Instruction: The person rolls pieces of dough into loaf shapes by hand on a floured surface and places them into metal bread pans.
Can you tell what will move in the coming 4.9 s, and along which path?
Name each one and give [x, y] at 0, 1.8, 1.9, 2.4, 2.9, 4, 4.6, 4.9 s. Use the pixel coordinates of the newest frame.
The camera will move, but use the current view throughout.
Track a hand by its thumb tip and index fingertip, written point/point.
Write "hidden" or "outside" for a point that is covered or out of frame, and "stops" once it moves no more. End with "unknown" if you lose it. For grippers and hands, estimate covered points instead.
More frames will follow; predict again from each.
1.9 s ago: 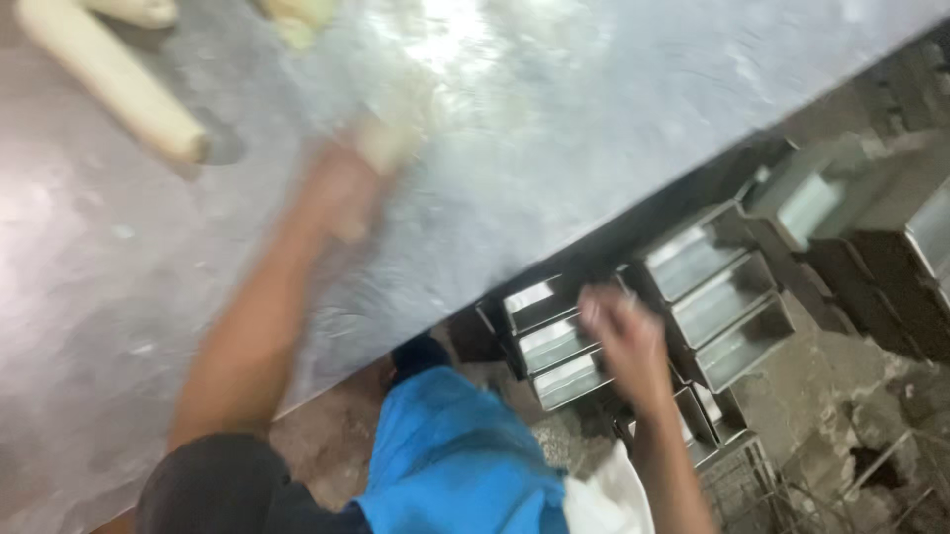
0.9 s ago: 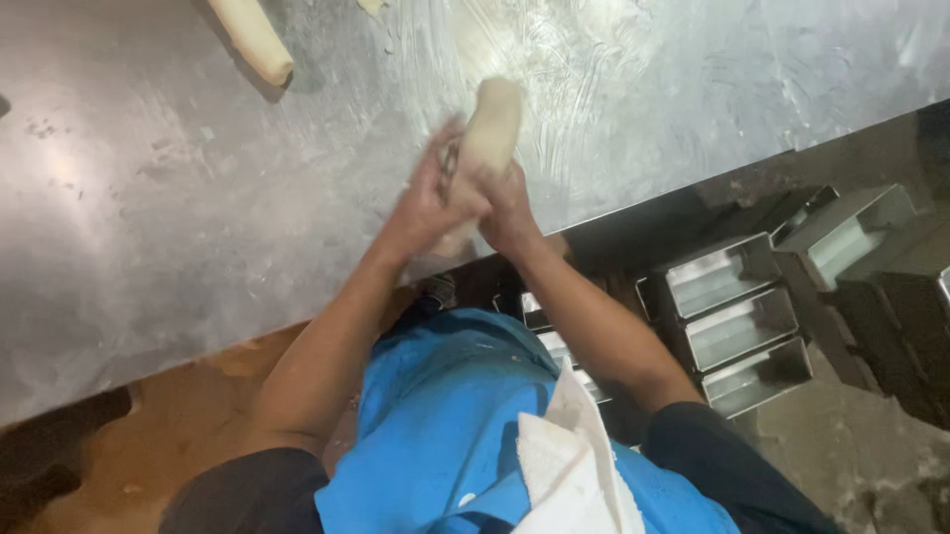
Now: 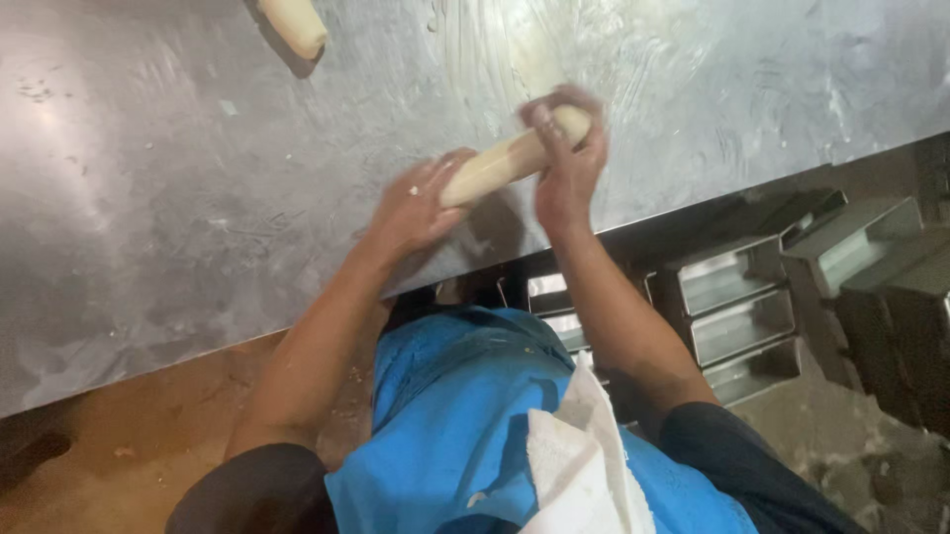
pale dough log: [512, 157] [737, 299] stops
pale dough log: [292, 18] [292, 18] [292, 18] outside [421, 110] [462, 151] [516, 222] [583, 303]
left hand: [475, 212]/[474, 146] [684, 296]/[676, 283] [603, 251]/[595, 238] outside [403, 154]/[391, 112] [472, 181]/[465, 121] [569, 231]/[582, 209] [695, 297]/[693, 303]
right hand: [538, 115]/[555, 91] [702, 334]/[680, 342] [688, 339]/[667, 349] [458, 92]/[501, 31] [436, 157]/[435, 74] [492, 140]/[525, 83] [565, 237]/[584, 181] [655, 330]/[661, 299]

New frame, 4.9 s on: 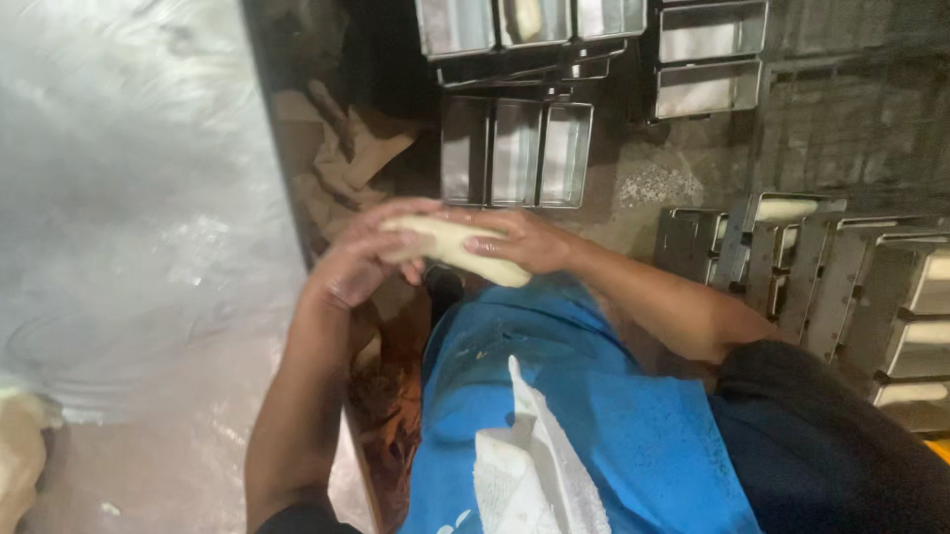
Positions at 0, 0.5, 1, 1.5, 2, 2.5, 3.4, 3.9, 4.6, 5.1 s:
pale dough log: [524, 15] [524, 15] [524, 15] [524, 15] [524, 15] [524, 15] [524, 15] [524, 15] [524, 15] [505, 31]
pale dough log: [453, 248] outside outside outside outside outside outside outside outside outside
pale dough log: hidden hidden [17, 427] [174, 423] [127, 386] [173, 377] [296, 298] [500, 199] outside [565, 44]
three-compartment metal bread pan: [531, 15] [531, 15] [531, 15] [531, 15] [531, 15] [531, 15] [531, 15] [531, 15] [531, 15] [509, 15]
left hand: [410, 232]/[433, 204] [284, 161]/[259, 132] [80, 429]/outside [178, 456]/[140, 483] [170, 441]/[124, 420] [243, 398]/[176, 407] [265, 344]/[229, 310] [523, 156]/[528, 185] outside [371, 32]/[363, 8]
right hand: [464, 251]/[435, 214] outside [165, 368]/[80, 321] [163, 396]/[137, 382] [70, 448]/[44, 412] [155, 455]/[139, 421] [216, 328]/[258, 317] [530, 208]/[525, 150] outside [599, 70]/[619, 45]

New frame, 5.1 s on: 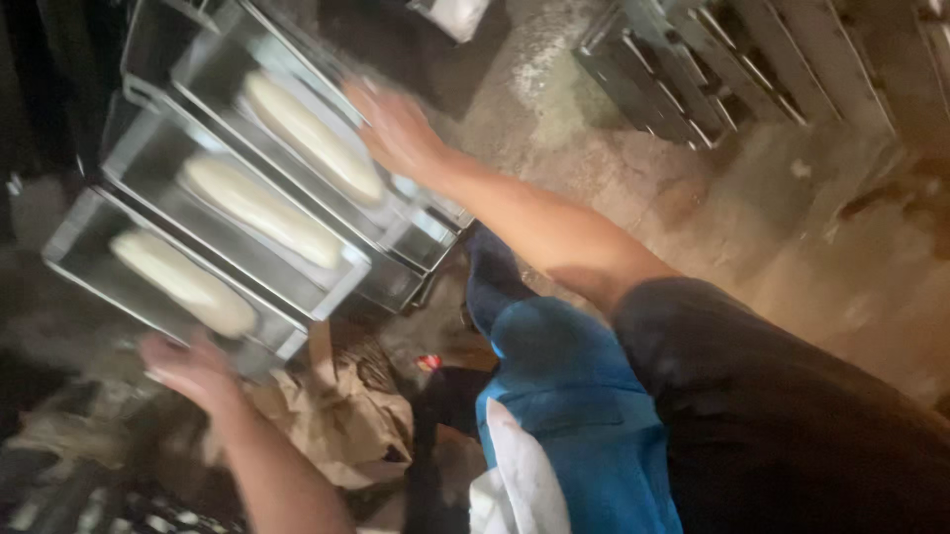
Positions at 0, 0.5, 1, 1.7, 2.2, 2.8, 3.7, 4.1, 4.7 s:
pale dough log: [261, 211] [542, 304] [605, 261] [574, 140] stops
pale dough log: [184, 282] [461, 325] [553, 240] [546, 117] stops
pale dough log: [313, 138] [609, 280] [652, 268] [593, 155] stops
three-compartment metal bread pan: [245, 208] [549, 302] [614, 262] [575, 140] stops
left hand: [199, 330]/[171, 327] [426, 352]/[417, 346] [534, 258]/[532, 253] [538, 175]/[524, 154] [518, 442]/[497, 430] outside outside outside outside
right hand: [364, 129]/[348, 89] [663, 294]/[666, 282] [673, 276]/[679, 277] [612, 182]/[618, 177] [578, 290]/[592, 296] outside outside outside outside

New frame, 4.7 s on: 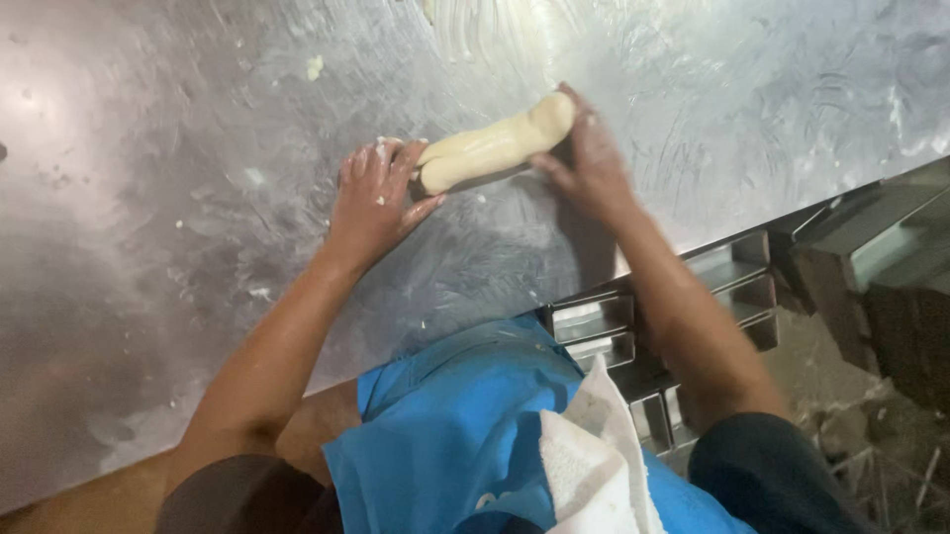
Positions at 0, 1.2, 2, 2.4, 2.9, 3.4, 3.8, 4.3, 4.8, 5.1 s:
pale dough log: [494, 145] [578, 357] [579, 316] stops
pale dough log: outside outside outside outside [380, 113] [476, 148] [534, 142] [504, 173] [504, 321] [552, 361]
left hand: [444, 203]/[422, 138] [671, 332]/[655, 340] [616, 283]/[621, 254] [374, 23]/outside [353, 163]/[316, 115] [477, 216]/[463, 173] [550, 265]/[539, 174] [508, 201]/[519, 140] [599, 362]/[583, 349] [682, 388]/[663, 387]
right hand: [528, 158]/[587, 77] [628, 400]/[646, 373] [663, 348]/[650, 344] [461, 80]/[497, 10] [439, 152]/[433, 112] [551, 186]/[592, 130] [528, 201]/[525, 167] [524, 194]/[545, 141] [598, 365]/[596, 336] [609, 409]/[621, 396]

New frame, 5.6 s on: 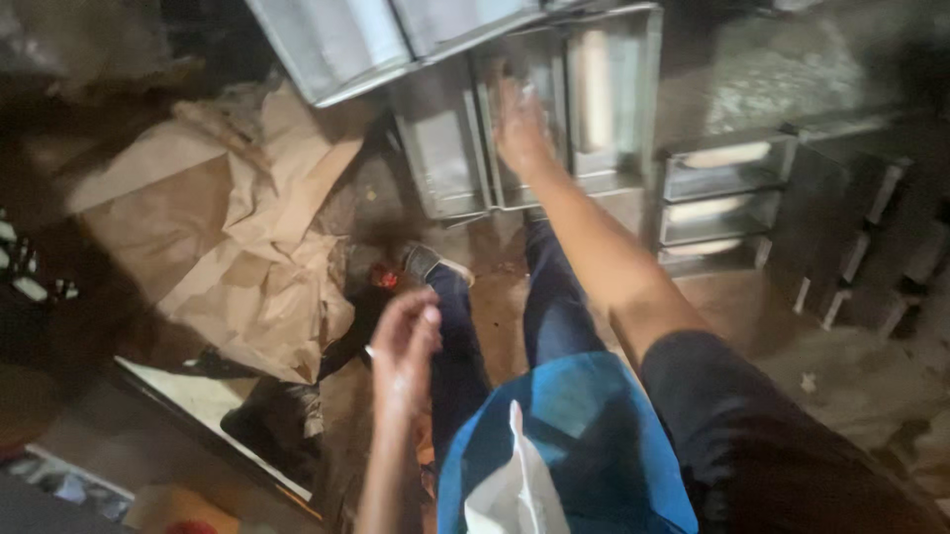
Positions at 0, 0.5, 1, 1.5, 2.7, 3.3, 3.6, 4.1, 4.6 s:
pale dough log: outside outside outside outside outside outside [14, 525] outside outside
left hand: [434, 313]/[435, 300] [440, 327]/[431, 307] outside/[288, 513] outside outside outside outside outside outside
right hand: [498, 123]/[502, 85] [524, 169]/[543, 115] [456, 177]/[474, 191] outside outside outside outside outside outside

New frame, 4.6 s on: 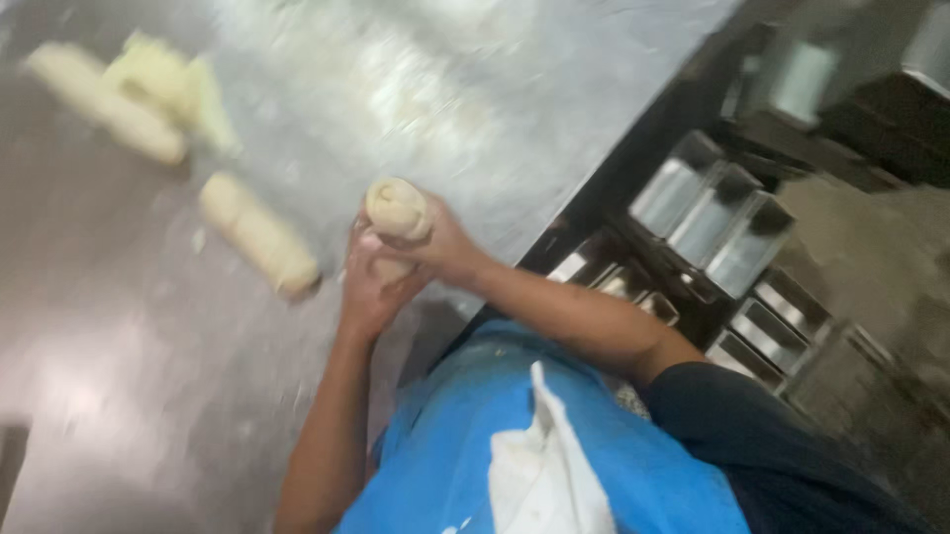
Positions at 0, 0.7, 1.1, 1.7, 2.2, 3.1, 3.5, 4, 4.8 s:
pale dough log: [396, 225] [392, 247] [504, 358] [577, 253] stops
pale dough log: [258, 233] [258, 233] [258, 233] [258, 233] [293, 220] [383, 252] [393, 265] [416, 237] [657, 367]
left hand: [423, 271]/[374, 210] [425, 253]/[425, 208] [559, 357]/[568, 336] [544, 224]/[536, 200] [311, 238]/[274, 212] [421, 309]/[387, 258] [399, 290]/[367, 247] [407, 266]/[407, 221] [646, 306]/[642, 324]
right hand: [370, 254]/[367, 210] [423, 259]/[425, 198] [596, 367]/[582, 329] [583, 277]/[582, 282] [376, 194]/[384, 129] [389, 283]/[368, 249] [416, 283]/[404, 228] [423, 278]/[419, 227] [635, 387]/[644, 356]

